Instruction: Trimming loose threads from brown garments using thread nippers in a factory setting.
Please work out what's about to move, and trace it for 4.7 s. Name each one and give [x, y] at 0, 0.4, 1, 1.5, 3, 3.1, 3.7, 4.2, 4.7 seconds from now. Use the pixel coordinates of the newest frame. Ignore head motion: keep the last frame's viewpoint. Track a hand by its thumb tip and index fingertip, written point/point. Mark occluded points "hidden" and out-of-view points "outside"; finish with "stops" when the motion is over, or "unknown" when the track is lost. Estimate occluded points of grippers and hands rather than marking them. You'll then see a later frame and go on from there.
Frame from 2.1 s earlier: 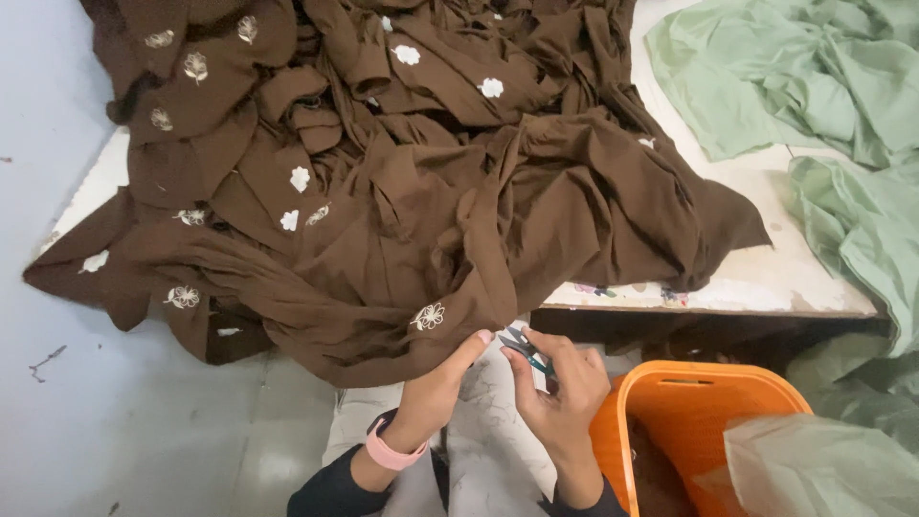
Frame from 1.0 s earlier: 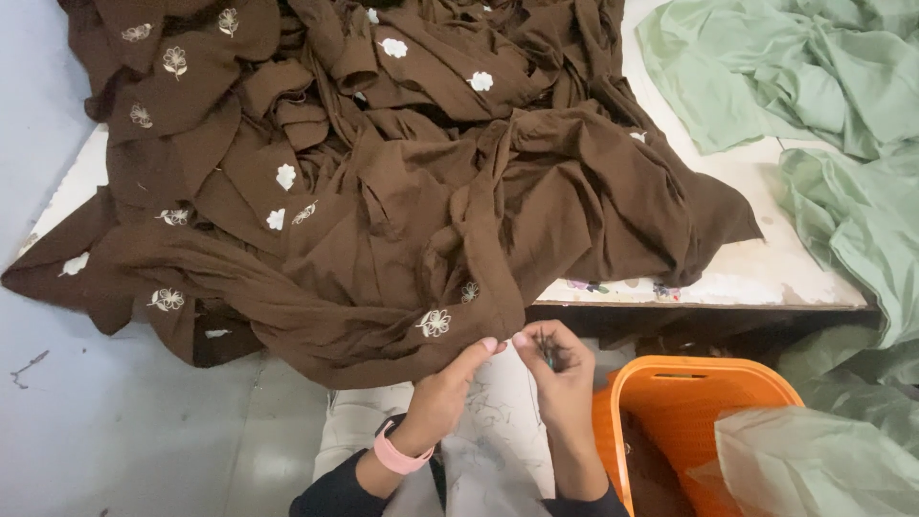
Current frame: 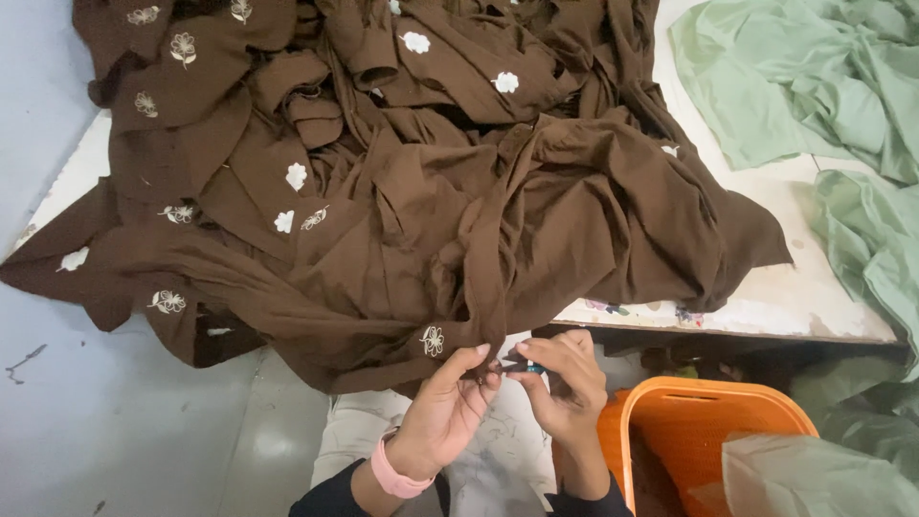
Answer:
black and teal thread nippers: [523, 368] [520, 362] [532, 357] [546, 355] [538, 429] [529, 422] [540, 385] [537, 326] [544, 322]
left hand: [487, 348]/[483, 351] [488, 350]/[487, 354] [494, 355]/[500, 340] [488, 359]/[486, 341] [502, 379]/[483, 352] [503, 379]/[492, 349] [483, 385]/[485, 346] [465, 336]/[468, 330] [418, 309]/[432, 309]
right hand: [510, 368]/[520, 351] [520, 358]/[524, 354] [522, 360]/[529, 347] [535, 357]/[548, 340] [518, 376]/[524, 366] [522, 373]/[520, 364] [533, 338]/[514, 342] [494, 307]/[492, 304] [499, 302]/[506, 311]

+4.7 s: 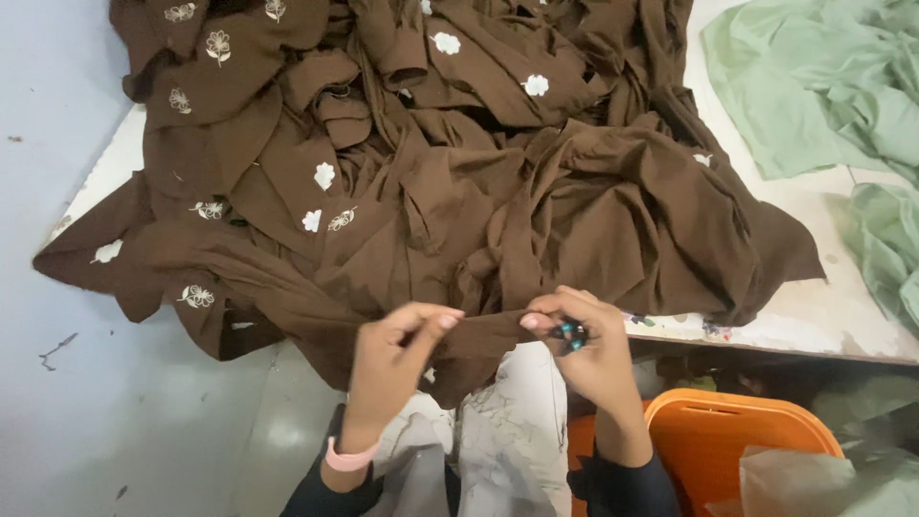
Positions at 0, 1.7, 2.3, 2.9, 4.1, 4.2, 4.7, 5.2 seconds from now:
black and teal thread nippers: [570, 333] [645, 326] [578, 367] [585, 383] [745, 292] [763, 304] [633, 315] [596, 309]
brown shirt with embroidered white flowers: [495, 258] [484, 197] [474, 225] [461, 252] [486, 229] [495, 213] [519, 211] [527, 211]
left hand: [443, 317]/[457, 316] [70, 90]/[83, 62] [490, 355]/[501, 331] [473, 384]/[456, 365] [510, 273]/[518, 232] [555, 289]/[557, 255] [565, 289]/[566, 260] [570, 296]/[571, 262]
right hand: [524, 312]/[532, 321] [669, 295]/[649, 289] [582, 339]/[580, 336] [597, 391]/[591, 351] [694, 269]/[712, 283] [713, 278]/[726, 289] [617, 321]/[624, 296] [598, 310]/[601, 300]

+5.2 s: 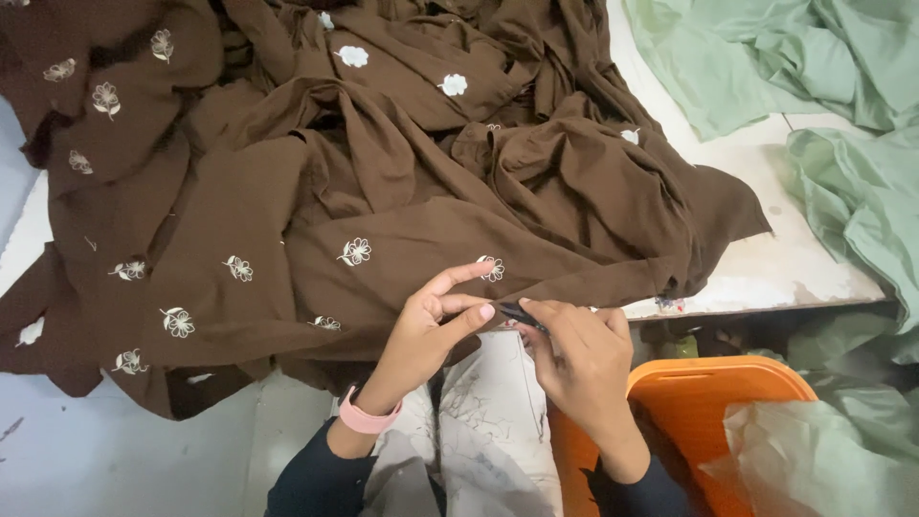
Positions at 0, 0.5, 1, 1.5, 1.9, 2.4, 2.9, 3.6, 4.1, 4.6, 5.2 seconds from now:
black and teal thread nippers: [523, 316] [637, 300] [561, 302] [538, 383] [604, 314] [728, 229] [567, 316] [501, 338] [568, 299] [627, 278] [445, 342]
brown shirt with embroidered white flowers: [438, 227] [435, 234] [419, 239] [421, 243] [420, 248] [432, 247] [449, 241] [446, 240] [444, 245] [434, 252] [441, 236]
left hand: [491, 309]/[494, 270] [429, 319]/[433, 284] [480, 322]/[492, 317] [471, 315]/[471, 259] [493, 374]/[494, 330] [336, 319]/[329, 344] [432, 336]/[400, 337] [428, 347]/[396, 348] [386, 379]/[382, 363] [278, 330]/[286, 331] [390, 348]/[373, 296]
right hand: [525, 317]/[525, 307] [593, 285]/[597, 288] [510, 295]/[510, 301] [511, 350]/[499, 353] [554, 292]/[552, 295] [689, 198]/[696, 219] [518, 287]/[519, 272] [456, 316]/[460, 320] [525, 277]/[525, 275] [588, 251]/[591, 257] [436, 346]/[445, 330]

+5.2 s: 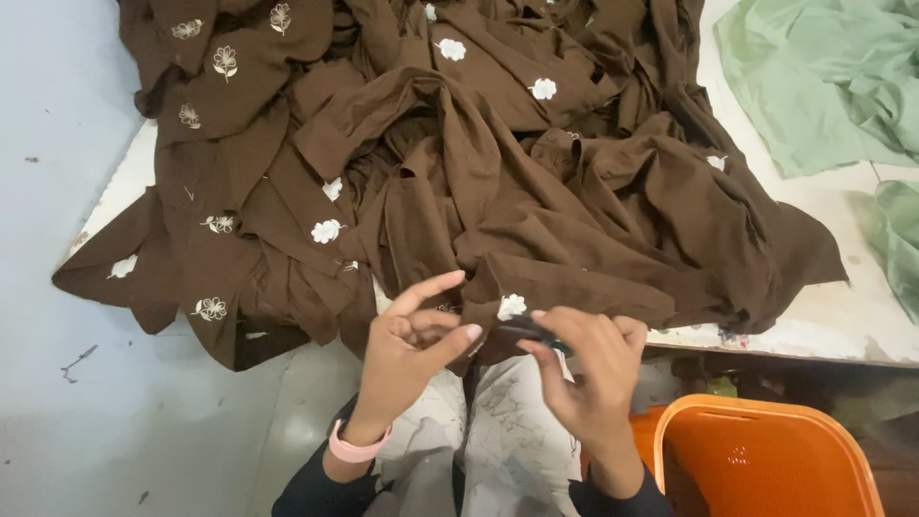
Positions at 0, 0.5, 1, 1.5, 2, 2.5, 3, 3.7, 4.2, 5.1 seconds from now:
black and teal thread nippers: [534, 332] [546, 345] [540, 343] [547, 347] [565, 348] [652, 350] [644, 337] [565, 351] [571, 368] [570, 369]
left hand: [474, 330]/[461, 278] [498, 342]/[495, 324] [512, 349]/[511, 334] [514, 350]/[510, 332] [516, 343]/[510, 328] [533, 351]/[531, 350] [518, 352]/[512, 344] [509, 346]/[508, 342] [503, 362]/[511, 365] [503, 378]/[508, 378]
right hand: [524, 334]/[536, 320] [541, 340]/[543, 340] [530, 346]/[534, 334] [531, 348]/[537, 331] [555, 345]/[554, 331] [616, 354]/[614, 350] [612, 306]/[604, 312] [544, 343]/[551, 353] [544, 367]/[562, 359] [535, 395]/[559, 351]

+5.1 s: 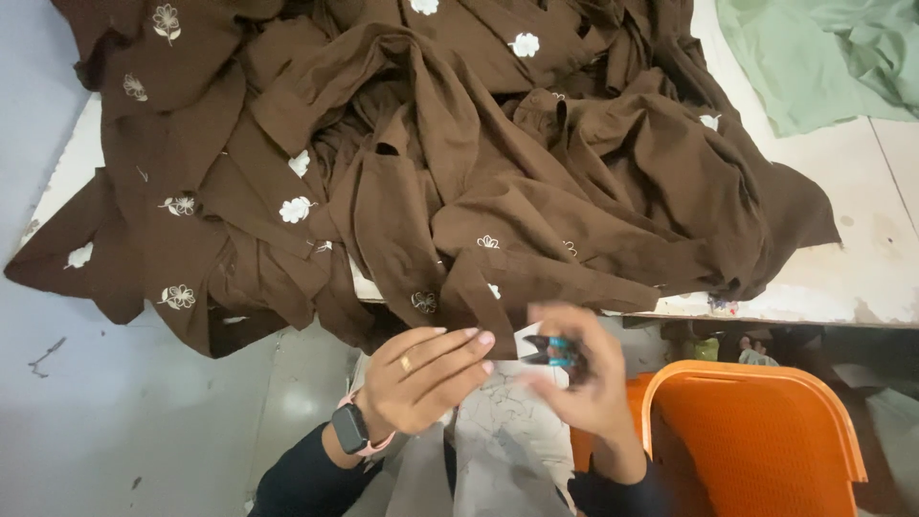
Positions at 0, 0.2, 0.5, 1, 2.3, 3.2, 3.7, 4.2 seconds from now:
black and teal thread nippers: [553, 352] [595, 319] [647, 273] [629, 279] [581, 330] [535, 298] [582, 311] [534, 301]
left hand: [481, 365]/[486, 365] [480, 339]/[486, 305] [427, 342]/[419, 338] [512, 348]/[484, 290] [534, 312]/[540, 279] [509, 323]/[468, 316] [498, 324]/[462, 312] [501, 311]/[467, 300]
right hand: [516, 380]/[541, 333] [547, 310]/[561, 298] [603, 250]/[613, 265] [591, 263]/[589, 263] [559, 309]/[550, 310] [535, 299]/[538, 288] [556, 293]/[552, 300] [519, 306]/[526, 287]

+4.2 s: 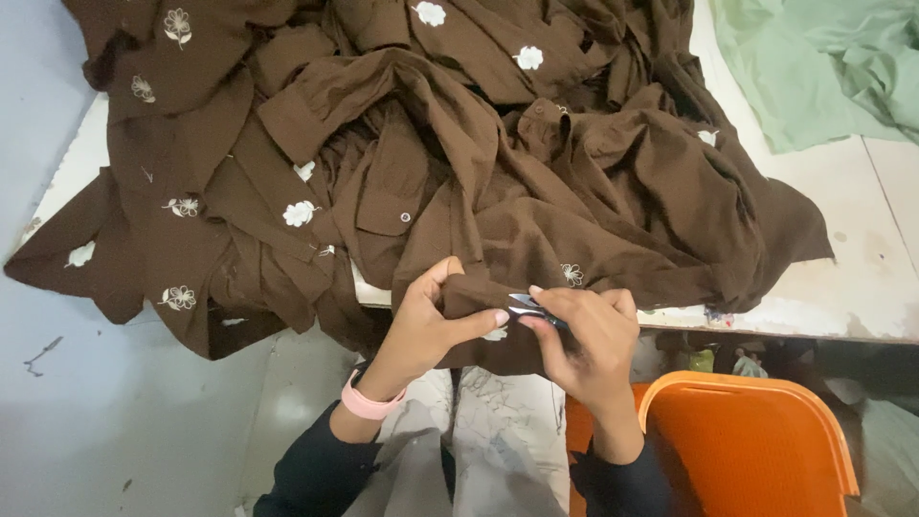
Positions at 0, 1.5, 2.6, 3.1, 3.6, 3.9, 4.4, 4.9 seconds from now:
black and teal thread nippers: [537, 309] [509, 305] hidden [790, 230] [432, 325] [366, 334] [364, 331] [373, 332]
brown shirt with embroidered white flowers: [528, 227] [524, 229] [473, 312] [506, 246] [487, 242] [482, 249] stops
left hand: [504, 318]/[471, 306] [503, 318]/[479, 318] [129, 101]/[104, 95] [250, 210]/[227, 197] [313, 312]/[294, 273] [323, 331]/[313, 294] [324, 337]/[327, 306] [328, 343]/[316, 294]

